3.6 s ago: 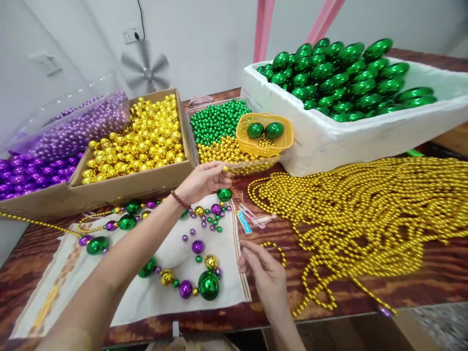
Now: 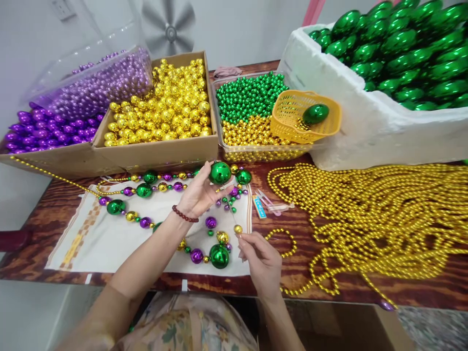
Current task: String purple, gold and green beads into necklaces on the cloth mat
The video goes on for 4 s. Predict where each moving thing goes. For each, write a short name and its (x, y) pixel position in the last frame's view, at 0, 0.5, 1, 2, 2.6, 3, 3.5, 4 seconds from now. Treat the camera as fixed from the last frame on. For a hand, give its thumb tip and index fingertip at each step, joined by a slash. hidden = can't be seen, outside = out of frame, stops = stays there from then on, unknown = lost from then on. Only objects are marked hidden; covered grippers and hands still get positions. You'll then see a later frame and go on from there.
beading needle with thread: (235, 222) (233, 216) (233, 212) (240, 209) (221, 214) stops
large green bead: (220, 174) (223, 188) (231, 202) (241, 221) (225, 223) stops
small gold bead: (238, 229) (234, 222) (234, 220) (243, 235) (234, 237) stops
small light purple bead: hidden hidden hidden (198, 210) (199, 193) (200, 193) (198, 192) (206, 198)
left hand: (212, 162)/(220, 164) (218, 182)/(221, 175) (227, 196)/(228, 191) (199, 214)/(201, 213) (201, 190)/(206, 189) (203, 192)/(207, 187) (201, 189)/(206, 189) (209, 191)/(215, 196)
right hand: (241, 240)/(235, 239) (237, 231)/(233, 229) (235, 231)/(234, 227) (241, 237)/(242, 241) (237, 241)/(237, 248) (239, 242)/(239, 251) (240, 243)/(240, 251) (237, 239)/(237, 246)

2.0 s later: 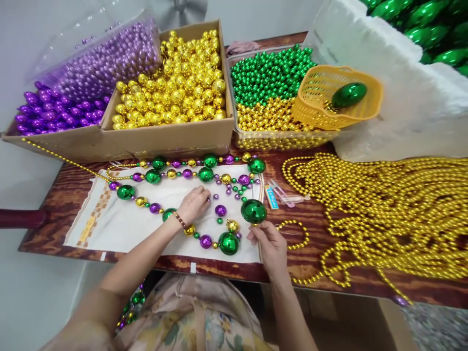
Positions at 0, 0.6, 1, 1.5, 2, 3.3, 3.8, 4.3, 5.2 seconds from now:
beading needle with thread: (253, 198) (232, 202) (233, 203) (233, 203) (233, 201) (317, 189) (323, 185) hidden hidden
large green bead: (254, 211) (238, 212) (238, 213) (238, 212) (237, 211) (249, 205) (243, 209) (231, 208) (200, 204)
small light purple bead: (209, 198) (214, 180) (215, 180) (213, 179) (223, 186) hidden hidden hidden hidden
left hand: (209, 202)/(210, 201) (214, 177)/(219, 176) (215, 179)/(220, 174) (214, 176)/(219, 176) (223, 179)/(229, 184) (275, 201)/(267, 209) (270, 205)/(262, 210) (243, 194)/(246, 195) (190, 197)/(194, 201)
right hand: (253, 226)/(253, 230) (249, 229)/(248, 236) (251, 231)/(250, 240) (252, 232)/(251, 240) (249, 228)/(249, 235) (287, 189)/(284, 192) (308, 190)/(299, 194) unknown

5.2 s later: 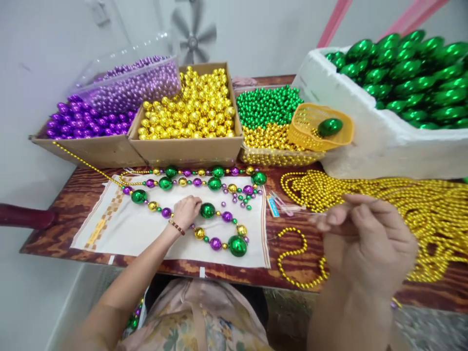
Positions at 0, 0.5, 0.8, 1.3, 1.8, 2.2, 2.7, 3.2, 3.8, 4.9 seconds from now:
beading needle with thread: hidden (299, 203) (260, 204) (234, 210) (219, 215) (215, 220) (215, 219) (213, 214) (225, 209) (228, 212)
medium gold bead: hidden hidden hidden (198, 143) (196, 178) (197, 181) (199, 182) (201, 189) (228, 216) (232, 221)
left hand: (202, 202)/(204, 206) (196, 157)/(198, 158) (210, 133)/(198, 133) (196, 140)/(200, 133) (192, 175)/(197, 170) (194, 178)/(195, 177) (194, 180)/(196, 178) (202, 189)/(200, 182) (224, 194)/(227, 195) (215, 178)/(218, 177)
right hand: (352, 205)/(351, 197) (287, 210)/(282, 204) (253, 222)/(245, 218) (234, 226)/(227, 221) (225, 229)/(219, 227) (222, 233)/(215, 231) (222, 234)/(215, 231) (220, 228)/(214, 228) (232, 231)/(226, 232) (236, 234)/(231, 233)

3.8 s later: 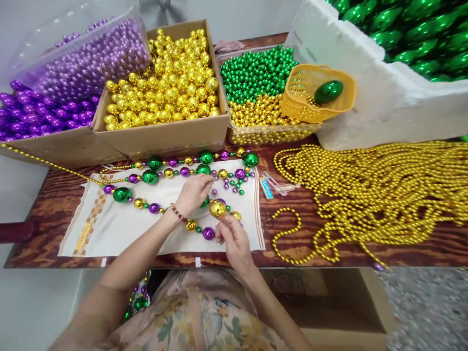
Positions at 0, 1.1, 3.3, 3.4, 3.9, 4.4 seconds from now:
beading needle with thread: (214, 201) (218, 203) (204, 190) (201, 199) stops
medium gold bead: (217, 208) (223, 213) (211, 208) (208, 210) (205, 210) (204, 210)
small green bead: hidden (198, 173) (207, 197) (203, 201) stops
medium purple bead: hidden hidden (99, 126) (128, 144) (175, 168) (178, 170)
left hand: (212, 184)/(216, 184) (198, 169)/(203, 167) (97, 122)/(96, 115) (124, 141)/(129, 134) (170, 163)/(178, 159) (175, 167)/(180, 158)
right hand: (222, 223)/(216, 225) (227, 225)/(222, 225) (212, 219)/(209, 221) (211, 219)/(208, 222) stops

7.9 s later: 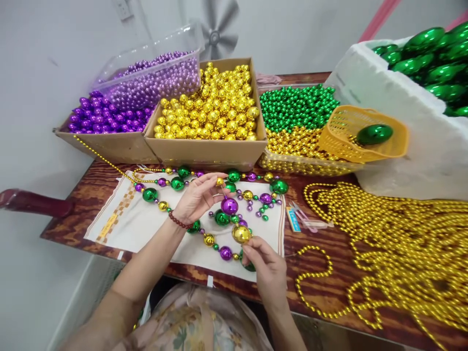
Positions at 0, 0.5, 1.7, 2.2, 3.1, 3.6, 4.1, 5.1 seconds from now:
beading needle with thread: (235, 219) (220, 206) (279, 159) (252, 171) (289, 124) (293, 133) (301, 166) hidden
large green bead: (374, 134) (374, 134) (374, 134) (374, 134) (374, 134) (374, 134) (374, 134) (388, 133)
medium gold bead: (242, 234) (223, 219) (221, 183) (201, 193) (207, 200) (209, 203) stops
small green bead: (235, 219) (220, 206) (233, 178) hidden hidden hidden hidden hidden
medium purple bead: (230, 207) (218, 194) (245, 174) (221, 187) (204, 194) (197, 197) stops
left hand: (218, 178)/(225, 175) (214, 179)/(219, 176) (268, 167)/(267, 172) (239, 180)/(239, 186) (221, 185)/(223, 182) (196, 192)/(198, 191) (190, 196)/(192, 197) (398, 137)/(401, 127)
right hand: (245, 244)/(245, 252) (222, 227)/(222, 233) (296, 148)/(293, 154) (258, 160)/(256, 166) (262, 158)/(258, 167) (254, 179)/(246, 184) (263, 192)/(256, 195) (223, 231)/(214, 226)

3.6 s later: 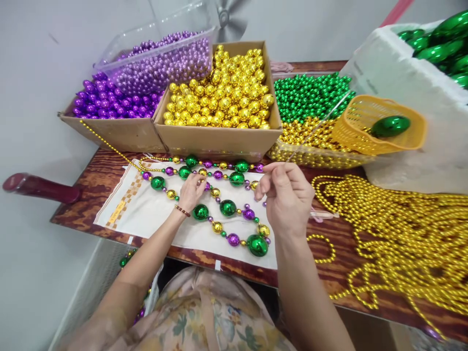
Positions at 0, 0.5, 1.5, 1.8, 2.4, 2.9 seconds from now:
beading needle with thread: (328, 115) (329, 152) hidden hidden (241, 201) (223, 210)
large green bead: (390, 127) (390, 127) (416, 123) (432, 106) (217, 156) (193, 163)
left hand: (205, 181)/(207, 180) (198, 185)/(200, 187) (418, 128)/(422, 118) (430, 120)/(450, 96) (221, 156)/(218, 141) (183, 154)/(193, 156)
right hand: (278, 164)/(267, 170) (285, 178)/(275, 182) (232, 219)/(223, 214) (231, 219)/(220, 210) (244, 211)/(237, 211) (229, 219)/(221, 215)

